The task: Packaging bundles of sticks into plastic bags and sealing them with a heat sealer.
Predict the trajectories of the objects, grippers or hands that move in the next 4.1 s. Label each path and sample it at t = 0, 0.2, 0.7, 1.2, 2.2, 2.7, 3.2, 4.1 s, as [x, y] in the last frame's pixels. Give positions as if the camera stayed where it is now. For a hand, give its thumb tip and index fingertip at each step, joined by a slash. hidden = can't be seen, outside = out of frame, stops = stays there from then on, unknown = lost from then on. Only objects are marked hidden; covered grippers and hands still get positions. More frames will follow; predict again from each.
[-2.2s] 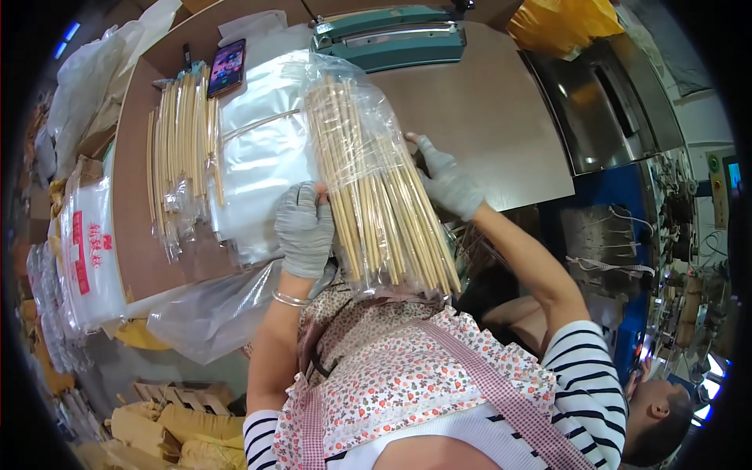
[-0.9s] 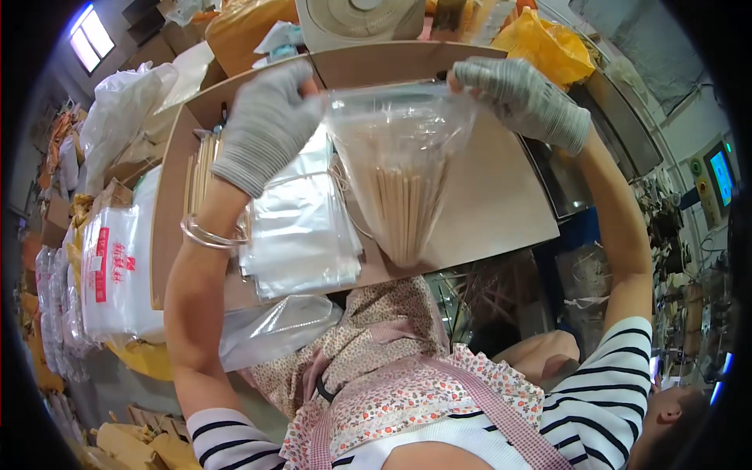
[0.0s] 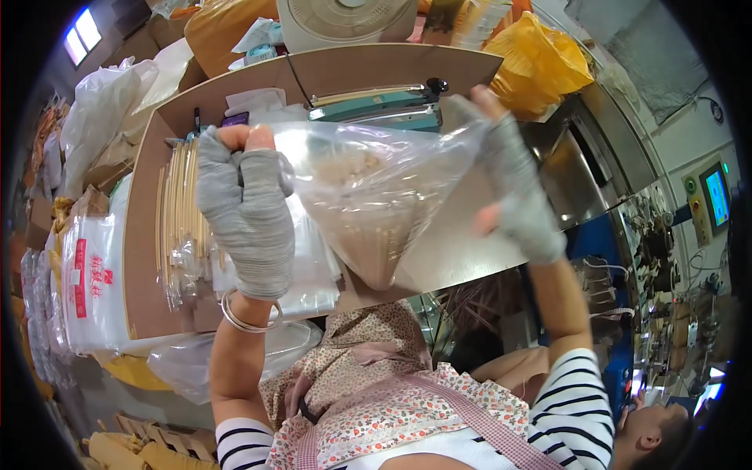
clear bag filled with sticks: [376, 200] [380, 194] [409, 184] [412, 197] [371, 229] [277, 242] [222, 311] [263, 396]
large translucent plastic bag: [211, 358] [211, 358] [211, 358] [211, 358] [211, 358] [204, 360] [252, 388] [268, 422]
teal heat sealer arm with black knob: [374, 103] [374, 103] [398, 102] [383, 104] [372, 108] stops
left hand: [266, 127]/[268, 146] [289, 136]/[274, 133] [397, 172]/[385, 159] [400, 165]/[395, 164] [342, 231]/[340, 206] [232, 384]/[218, 372] [304, 440]/[308, 427] [167, 409]/[166, 404]
right hand: [470, 197]/[481, 93] [444, 138]/[441, 127] [433, 63]/[436, 71] [444, 63]/[437, 69] [372, 244]/[370, 214] [297, 251]/[280, 218] [218, 348]/[214, 315] [257, 412]/[232, 392]

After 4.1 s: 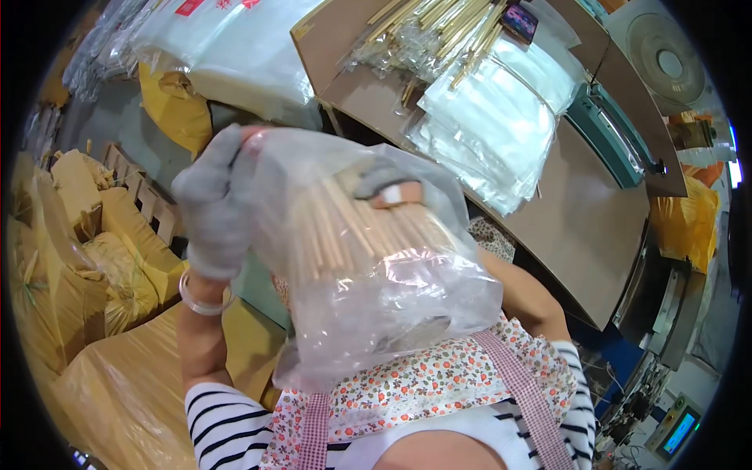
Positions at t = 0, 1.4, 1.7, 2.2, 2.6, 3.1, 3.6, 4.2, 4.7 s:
clear bag filled with sticks: [364, 223] hidden hidden hidden hidden [408, 182] stops
large translucent plastic bag: [364, 258] hidden hidden hidden [439, 159] [439, 159] [439, 159] [439, 159] [466, 162]
large bundle of wrapped sticks: hidden [667, 301] [667, 301] [646, 283] [652, 259] [606, 226] [598, 215] [605, 201] [600, 206]
left hand: [264, 131]/[268, 125] [239, 14]/[227, 27] outside [592, 194]/[587, 158] [595, 195]/[603, 164] [623, 222]/[607, 181] [622, 216]/[601, 176] [608, 201]/[590, 174] [438, 114]/[465, 80]
right hand: [384, 240]/[379, 192] [573, 241]/[567, 216] [657, 269]/[660, 279] [636, 270]/[635, 286] [632, 250]/[637, 259] [613, 225]/[618, 229] [605, 217]/[615, 213] [586, 207]/[607, 212] [596, 208]/[616, 215]

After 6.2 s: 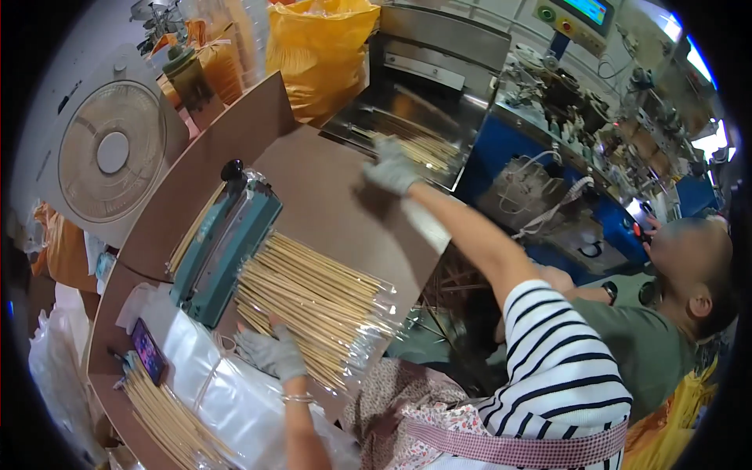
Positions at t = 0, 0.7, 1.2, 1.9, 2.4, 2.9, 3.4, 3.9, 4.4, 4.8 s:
large bundle of wrapped sticks: [315, 305] [319, 294] [310, 303] [218, 321] [289, 387] [366, 452] [374, 430] [368, 422] [377, 412] [387, 416]
handful of wrapped sticks: [417, 147] [398, 135] [329, 235] hidden hidden hidden hidden hidden hidden hidden
clear plastic bag: hidden hidden hidden hidden hidden hidden [254, 400] [245, 400] [266, 373] [274, 369]
left hand: [285, 308]/[247, 314] [277, 317]/[248, 319] [270, 296]/[243, 304] [270, 366]/[219, 328] [341, 404]/[289, 358] [247, 419]/[226, 406] [262, 420]/[256, 424] [247, 414]/[247, 417] [301, 368]/[307, 364] [276, 359]/[280, 353]
right hand: [379, 169]/[395, 136] [401, 151]/[412, 132] [324, 243]/[335, 223] [248, 387]/[211, 273] [281, 439]/[219, 308] [315, 433]/[308, 418] [310, 397]/[298, 389] [302, 394]/[281, 380] [315, 371]/[302, 364] [349, 361]/[326, 353]

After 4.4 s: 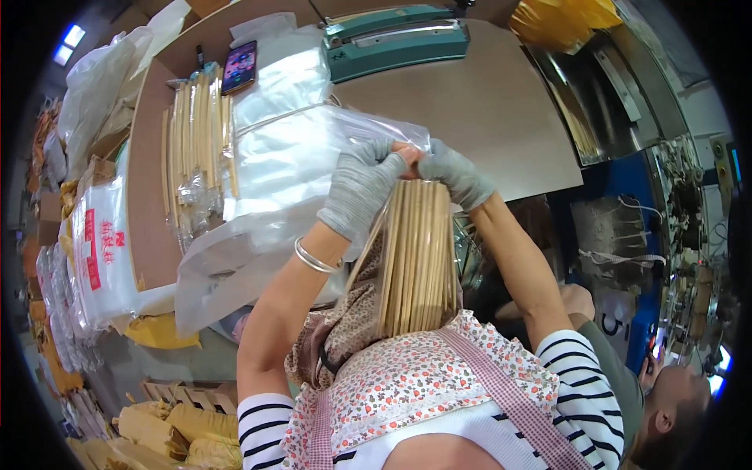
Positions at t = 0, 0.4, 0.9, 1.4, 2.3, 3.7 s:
large bundle of wrapped sticks: [417, 253] [430, 258] [395, 237] [416, 148] [433, 139] [395, 160]
clear plastic bag: [358, 139] [369, 142] [363, 181] [400, 130] [411, 120] [385, 145]
handful of wrapped sticks: [578, 129] [578, 129] [578, 129] [578, 129] [556, 86] hidden
left hand: [411, 149]/[414, 153] [382, 133]/[386, 133] [397, 249]/[389, 240] [381, 149]/[372, 125] [403, 136]/[400, 122] [392, 163]/[343, 138]
right hand: [408, 169]/[393, 160] [455, 177]/[432, 162] [392, 224]/[404, 181] [556, 105]/[566, 96] [560, 118]/[556, 94] [485, 120]/[496, 112]

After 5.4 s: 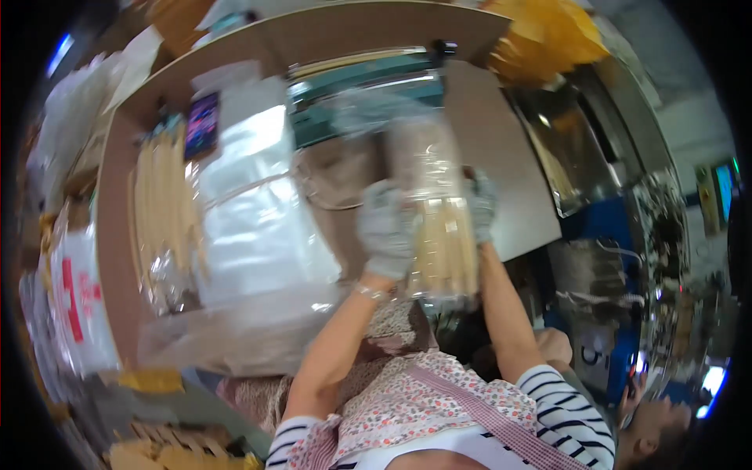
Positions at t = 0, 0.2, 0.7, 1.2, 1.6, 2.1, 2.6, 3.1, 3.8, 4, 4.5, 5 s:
teal heat sealer arm with black knob: [364, 73] [364, 73] [364, 73] [364, 73] [364, 73] [364, 73] [364, 73] [364, 73] hidden hidden hidden [383, 69]
large bundle of wrapped sticks: [432, 211] [399, 211] [390, 213] [394, 215] [382, 211] [361, 217] [363, 225] [383, 315] [397, 219] [444, 224] [422, 202] [408, 196]
clear plastic bag: [421, 176] [386, 178] [379, 188] [380, 189] [365, 177] [343, 178] [349, 199] [383, 315] [400, 163] [450, 132] [419, 161] [399, 170]
handful of wrapped sticks: [552, 170] [552, 170] [542, 151] [537, 144] [415, 224] hidden hidden hidden hidden hidden hidden hidden
left hand: [414, 203]/[411, 194] [368, 203]/[361, 204] [371, 213]/[370, 203] [372, 211]/[368, 211] [354, 172]/[357, 172] [365, 210]/[363, 203] [330, 244]/[327, 240] [318, 318]/[307, 314] [255, 29]/[248, 48] unknown
right hand: [474, 177]/[470, 168] [433, 167]/[438, 153] [543, 159]/[563, 145] [533, 152]/[539, 149] [469, 247]/[466, 204] [368, 218]/[401, 157] [393, 202]/[401, 198] [458, 282]/[452, 275] [543, 106]/[536, 95] [635, 69]/[637, 62] [554, 68]/[539, 62] [451, 44]/[450, 49]

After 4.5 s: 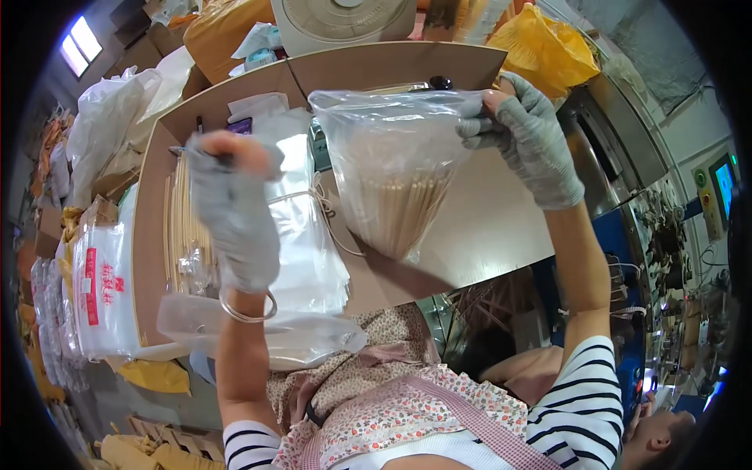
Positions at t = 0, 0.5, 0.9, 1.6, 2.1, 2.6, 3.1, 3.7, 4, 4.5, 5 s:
large translucent plastic bag: [282, 335] [282, 335] [282, 335] [282, 335] [243, 347] [283, 342] [261, 371] [290, 381] [250, 413] [204, 410] [159, 371]
teal heat sealer arm with black knob: hidden [382, 104] [378, 110] [363, 115] [363, 115] [363, 115] [363, 115] [363, 115] [363, 115] [363, 115] hidden
large bundle of wrapped sticks: [397, 206] [401, 213] [412, 203] [397, 214] [303, 223] [176, 334] [246, 379] hidden hidden hidden hidden
clear plastic bag: [394, 174] [394, 191] [408, 196] [392, 205] [303, 207] [163, 323] [246, 379] hidden hidden hidden hidden
left hand: [303, 154]/[266, 121] [391, 185]/[384, 178] [393, 174]/[390, 173] [378, 180]/[383, 179] [177, 285]/[146, 257] [174, 319]/[172, 311] [162, 393]/[165, 385] [154, 385]/[170, 393] [127, 404]/[135, 409] [131, 431]/[134, 423] [98, 361]/[104, 365]
right hand: [493, 90]/[484, 87] [439, 79]/[440, 84] [438, 75]/[433, 74] [413, 135]/[432, 126] [350, 235]/[335, 198] [196, 349]/[185, 288] [248, 373]/[247, 353] [358, 363]/[354, 351] [273, 464]/[278, 462] [208, 430]/[213, 438] [139, 356]/[142, 366]

